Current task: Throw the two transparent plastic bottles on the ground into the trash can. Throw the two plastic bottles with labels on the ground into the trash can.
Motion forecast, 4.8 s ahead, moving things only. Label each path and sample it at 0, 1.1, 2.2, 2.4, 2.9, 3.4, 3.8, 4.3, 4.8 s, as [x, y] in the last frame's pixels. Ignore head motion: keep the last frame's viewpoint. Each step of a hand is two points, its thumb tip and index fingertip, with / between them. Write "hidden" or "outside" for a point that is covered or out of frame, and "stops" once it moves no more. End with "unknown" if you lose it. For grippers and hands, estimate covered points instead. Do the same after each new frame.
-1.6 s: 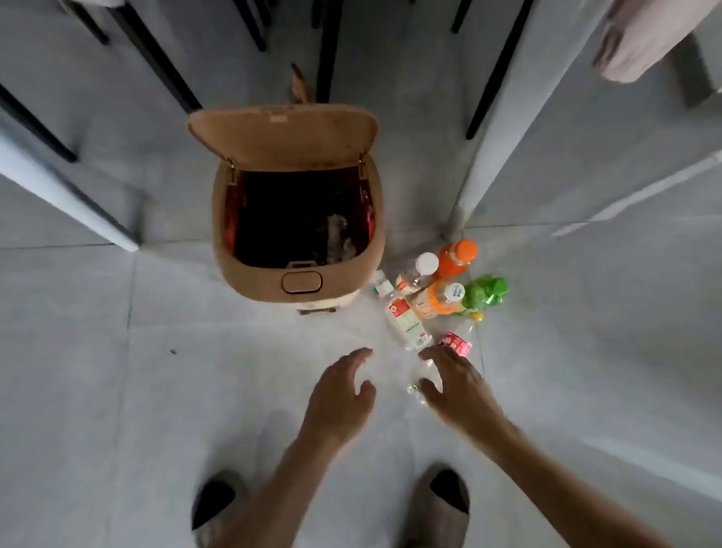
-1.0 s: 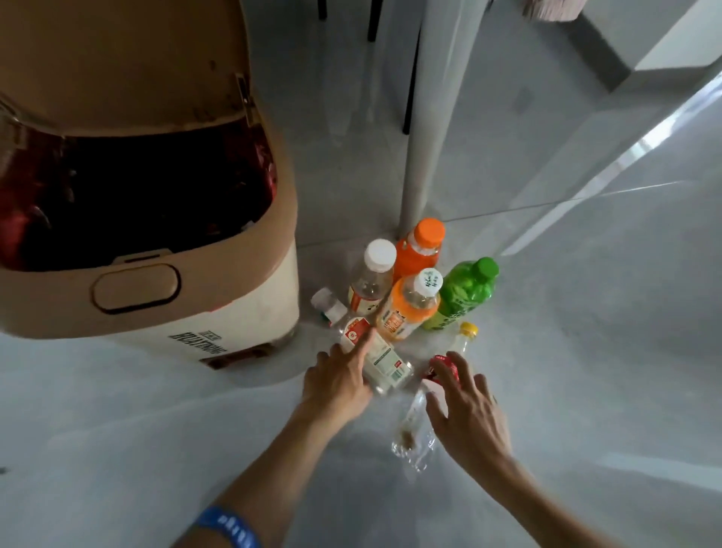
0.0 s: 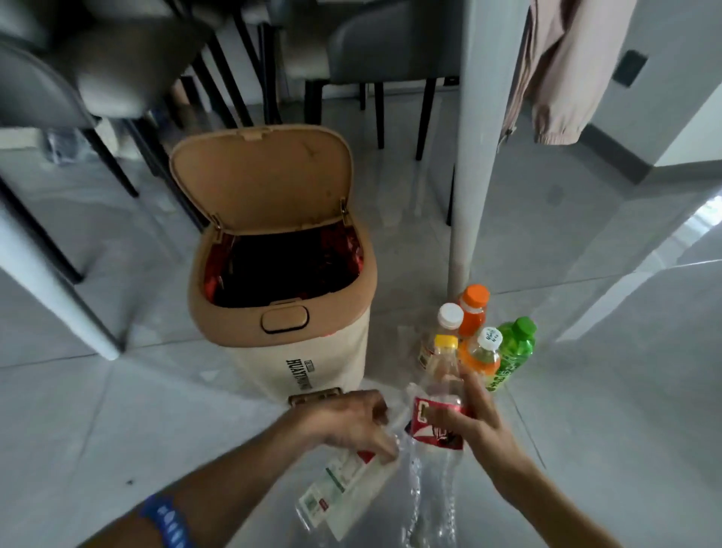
clear cola bottle with yellow cap: [435, 443] [314, 210] hidden hidden hidden hidden hidden hidden hidden
small clear bottle with white cap and cream label: [438, 337] [438, 337] [440, 356] [440, 360] [424, 310] [258, 168] [258, 292] [262, 294] [258, 288]
orange-labelled bottle with white printed cap: [479, 359] [479, 359] [479, 359] [467, 371] [459, 329] [377, 186] [316, 233] [293, 293] [295, 287]
left hand: [399, 462]/[392, 425] [259, 235]/[259, 200] [453, 343]/[465, 317] [440, 362]/[447, 338] [461, 289]/[462, 270] [257, 143]/[271, 94] [262, 306]/[278, 293] [251, 293]/[272, 279] [259, 271]/[277, 263]
right hand: [430, 415]/[433, 367] [298, 195]/[345, 150] [479, 338]/[486, 307] [467, 357]/[468, 334] [478, 274]/[491, 279] [406, 106]/[428, 115] [314, 225]/[326, 198] [295, 285]/[271, 286] [298, 262]/[274, 268]

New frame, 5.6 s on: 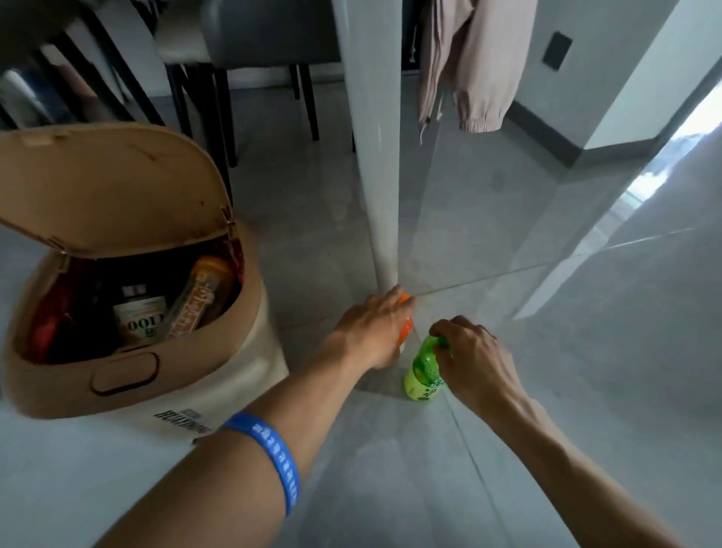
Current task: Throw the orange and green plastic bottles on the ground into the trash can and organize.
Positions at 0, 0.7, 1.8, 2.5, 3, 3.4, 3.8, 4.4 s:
orange bottle with orange cap: [403, 323] [196, 190] [148, 322] [165, 320] [185, 317] [193, 316] [195, 317] [163, 298]
green bottle with green cap: [425, 371] [339, 209] [157, 269] [119, 259] [144, 237] [150, 228] [137, 227] [128, 230]
left hand: [395, 343]/[415, 297] [157, 182]/[166, 103] [78, 283]/[97, 262] [118, 316]/[136, 312] [186, 281]/[195, 286] [178, 281]/[179, 274] [191, 286]/[175, 281] [161, 325]/[162, 296]
right hand: [441, 342]/[428, 323] [350, 158]/[378, 131] [211, 261]/[194, 238] [130, 237]/[127, 204] [85, 181]/[99, 161] [120, 159]/[131, 137] [133, 161]/[132, 137] [125, 96]/[128, 82]

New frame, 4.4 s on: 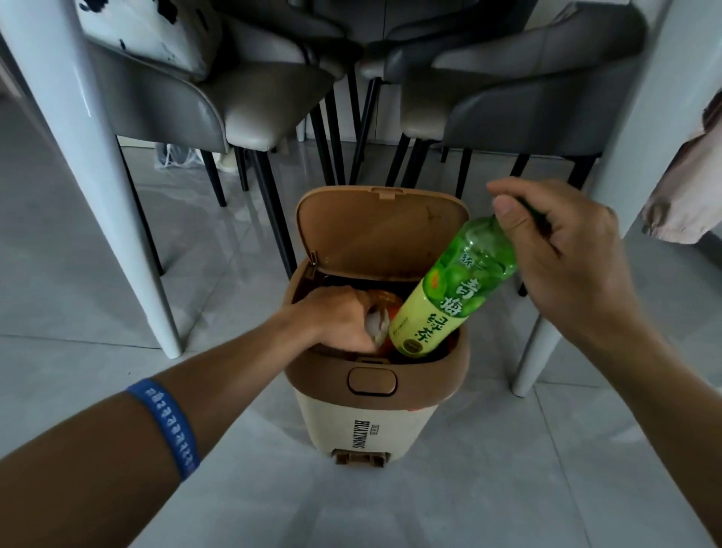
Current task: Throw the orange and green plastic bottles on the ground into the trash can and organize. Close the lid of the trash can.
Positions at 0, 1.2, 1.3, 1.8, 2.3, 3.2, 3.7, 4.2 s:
orange bottle with orange cap: [381, 323] [352, 319] [356, 320] [356, 315] [353, 315] [390, 339] [373, 336] hidden
green bottle with green cap: [457, 284] [406, 306] [407, 322] [395, 331] [394, 333] [419, 303] [419, 303] hidden
brown trash can lid: [380, 232] [380, 232] [380, 232] [380, 232] [380, 232] [380, 232] [385, 249] [373, 308]
left hand: [378, 346]/[372, 320] [332, 307]/[348, 314] [327, 290]/[350, 295] [365, 310]/[378, 256] [377, 304]/[383, 259] [412, 330]/[412, 313] [328, 221]/[329, 195] [323, 354]/[329, 355]
right hand: [506, 196]/[492, 181] [426, 236]/[422, 231] [409, 274]/[406, 267] [413, 288]/[415, 274] [425, 313]/[403, 304] [436, 305]/[420, 303] [457, 239]/[440, 230] [426, 350]/[427, 355]

